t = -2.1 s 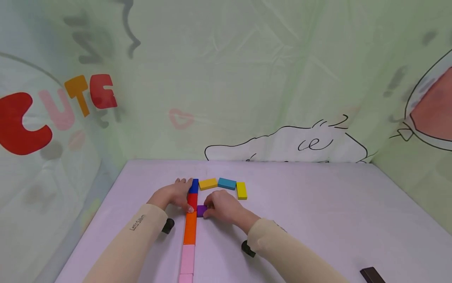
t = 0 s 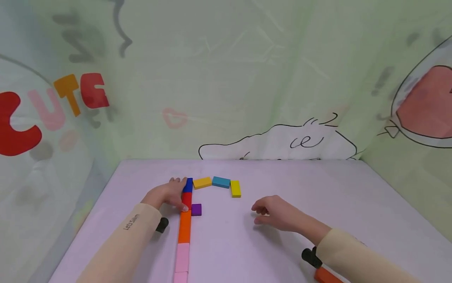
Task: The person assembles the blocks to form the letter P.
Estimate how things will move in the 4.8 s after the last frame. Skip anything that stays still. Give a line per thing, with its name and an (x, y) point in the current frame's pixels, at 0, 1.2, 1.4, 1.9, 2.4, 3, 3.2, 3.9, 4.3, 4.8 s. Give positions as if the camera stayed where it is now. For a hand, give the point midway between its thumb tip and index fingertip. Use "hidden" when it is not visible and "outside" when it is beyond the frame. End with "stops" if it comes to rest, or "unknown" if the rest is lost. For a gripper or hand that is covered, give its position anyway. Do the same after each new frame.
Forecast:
dark brown rectangular block: (361, 270) (361, 270) (361, 270) (358, 267) (356, 265) (310, 236) (296, 230) (261, 217) (247, 213) (230, 211)
right hand: (263, 218) (364, 261) (382, 280) unknown

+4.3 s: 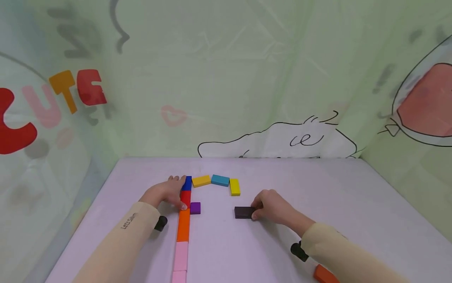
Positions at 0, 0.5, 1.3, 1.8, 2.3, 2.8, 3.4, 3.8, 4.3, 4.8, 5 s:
dark brown rectangular block: (246, 212) (229, 210) (213, 209) stops
right hand: (262, 214) (246, 210) (230, 208) (228, 208) (227, 209) (227, 209) (229, 209) (246, 212) (284, 227) (323, 257) (329, 266)

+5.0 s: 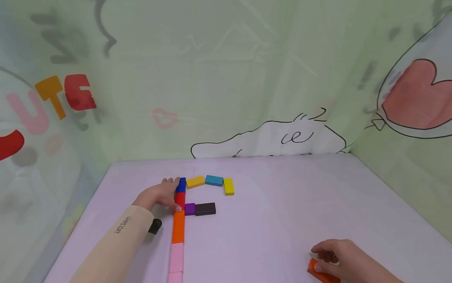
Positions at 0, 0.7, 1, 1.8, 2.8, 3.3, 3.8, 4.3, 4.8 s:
orange rectangular block: (322, 273) (321, 270) (320, 268) (287, 237) (246, 212) (238, 209) (228, 205) (224, 203) (222, 203)
right hand: (322, 259) (325, 270) (325, 268) (295, 240) (256, 215) (249, 210) (240, 206) (235, 204) (233, 204)

